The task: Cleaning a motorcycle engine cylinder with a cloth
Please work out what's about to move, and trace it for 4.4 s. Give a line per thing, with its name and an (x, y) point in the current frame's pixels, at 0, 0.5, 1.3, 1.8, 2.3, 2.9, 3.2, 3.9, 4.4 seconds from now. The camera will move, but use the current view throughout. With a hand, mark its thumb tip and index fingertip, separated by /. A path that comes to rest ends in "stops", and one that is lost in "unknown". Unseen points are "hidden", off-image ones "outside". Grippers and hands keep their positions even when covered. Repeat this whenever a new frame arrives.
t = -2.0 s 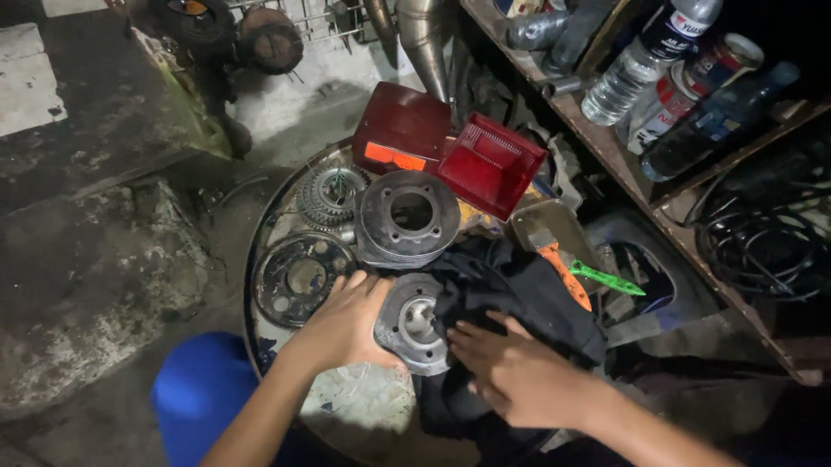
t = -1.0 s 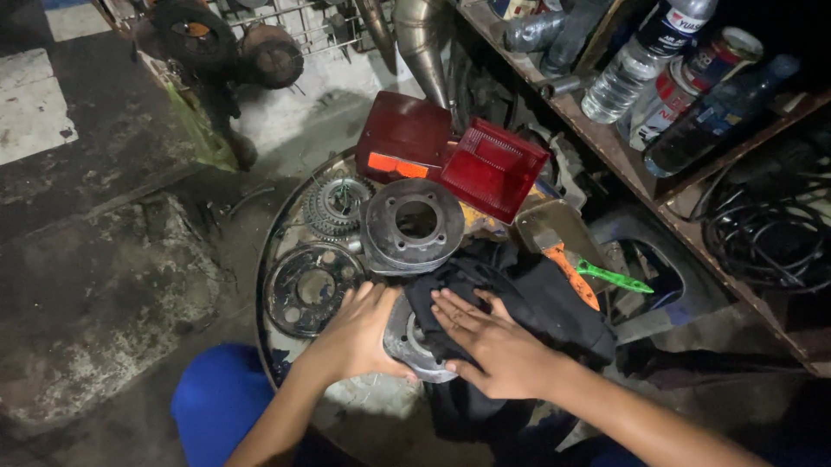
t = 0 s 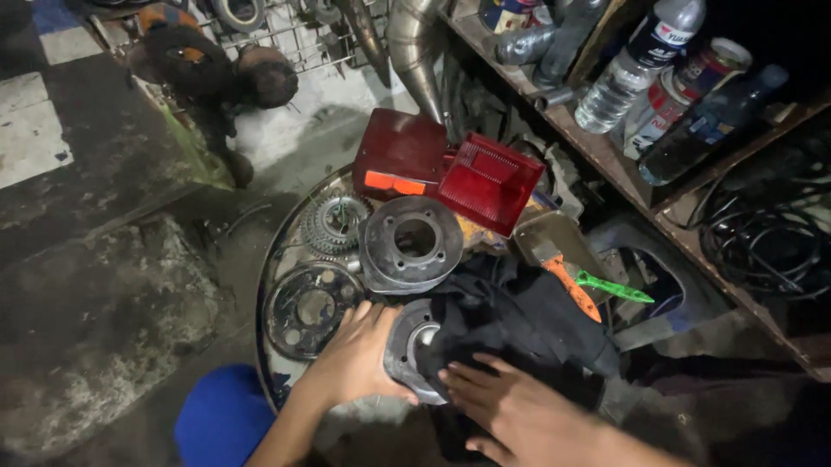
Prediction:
right hand: (471, 449)/(448, 398) (462, 401)/(459, 341) (440, 445)/(410, 385) (478, 445)/(470, 376) (448, 389)/(448, 326) (436, 462)/(416, 383) (461, 456)/(461, 374) (435, 398)/(427, 328) (442, 449)/(406, 385)

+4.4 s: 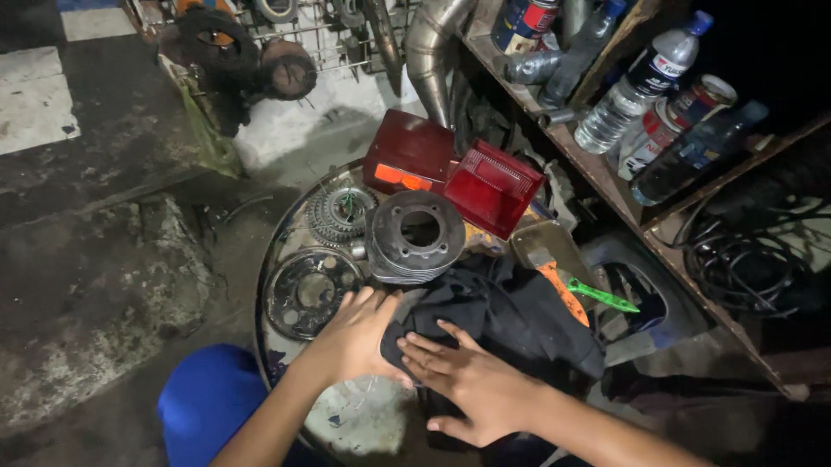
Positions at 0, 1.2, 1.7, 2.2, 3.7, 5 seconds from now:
right hand: (433, 427)/(401, 364) (425, 375)/(440, 310) (426, 425)/(406, 353) (463, 434)/(467, 358) (405, 381)/(411, 312) (426, 447)/(414, 371)

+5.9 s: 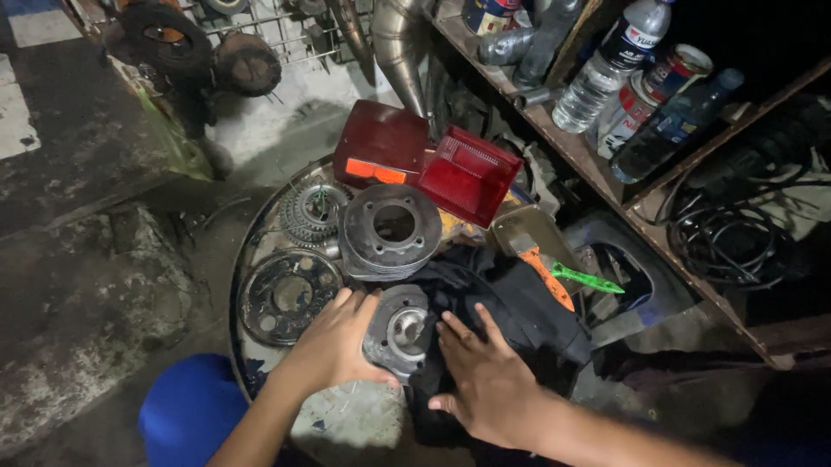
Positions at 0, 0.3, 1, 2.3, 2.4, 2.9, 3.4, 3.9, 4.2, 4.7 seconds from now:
right hand: (429, 405)/(439, 337) (419, 380)/(433, 313) (407, 436)/(390, 367) (383, 418)/(376, 335) (390, 426)/(378, 347) (438, 442)/(415, 397) (428, 418)/(402, 381) (415, 350)/(403, 303) (402, 376)/(386, 316) (401, 383)/(386, 335)

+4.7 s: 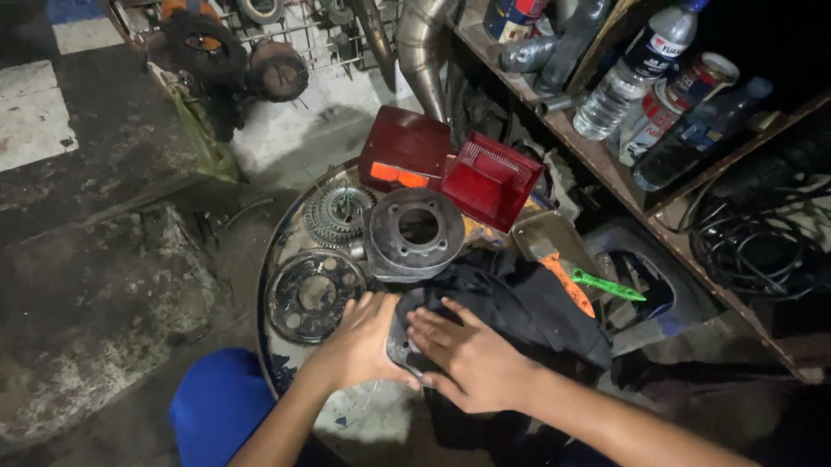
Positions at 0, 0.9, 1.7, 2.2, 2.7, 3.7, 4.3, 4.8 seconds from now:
left hand: (418, 390)/(402, 313) (421, 386)/(406, 305) (418, 390)/(403, 311) (419, 390)/(409, 297) (416, 388)/(407, 308) (420, 390)/(405, 300) (417, 392)/(403, 307) (417, 387)/(402, 309)
right hand: (425, 380)/(410, 333) (416, 381)/(401, 340) (429, 376)/(413, 323) (432, 367)/(430, 308) (428, 374)/(409, 316) (441, 372)/(424, 316) (427, 367)/(433, 304) (419, 367)/(407, 311)

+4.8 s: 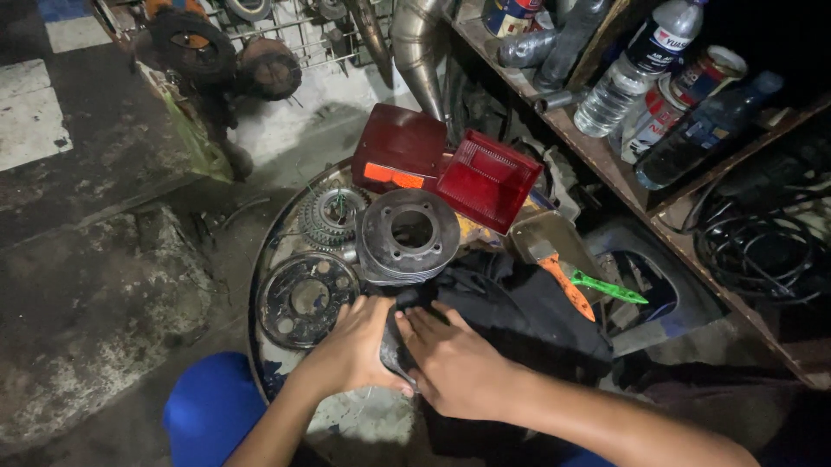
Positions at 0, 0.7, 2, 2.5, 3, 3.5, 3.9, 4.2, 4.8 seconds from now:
left hand: (410, 396)/(396, 315) (415, 399)/(403, 301) (409, 395)/(386, 300) (407, 399)/(390, 310) (408, 400)/(390, 304) (410, 397)/(388, 308) (408, 397)/(391, 299) (405, 388)/(390, 305) (409, 394)/(391, 313)
right hand: (412, 375)/(400, 317) (425, 381)/(413, 323) (417, 380)/(401, 324) (425, 372)/(400, 328) (423, 366)/(404, 323) (437, 376)/(406, 327) (439, 372)/(412, 324) (431, 366)/(411, 322) (414, 374)/(410, 318)

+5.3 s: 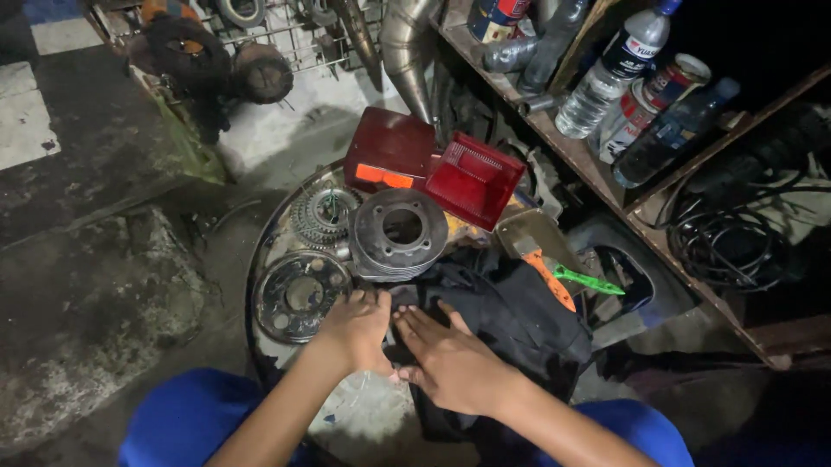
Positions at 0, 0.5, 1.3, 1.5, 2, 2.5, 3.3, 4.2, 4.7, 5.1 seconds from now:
right hand: (405, 372)/(397, 320) (400, 393)/(393, 333) (405, 386)/(392, 334) (431, 400)/(396, 339) (431, 383)/(394, 339) (431, 387)/(391, 336) (425, 387)/(393, 337) (419, 378)/(402, 354) (436, 418)/(396, 380) (435, 439)/(400, 381)

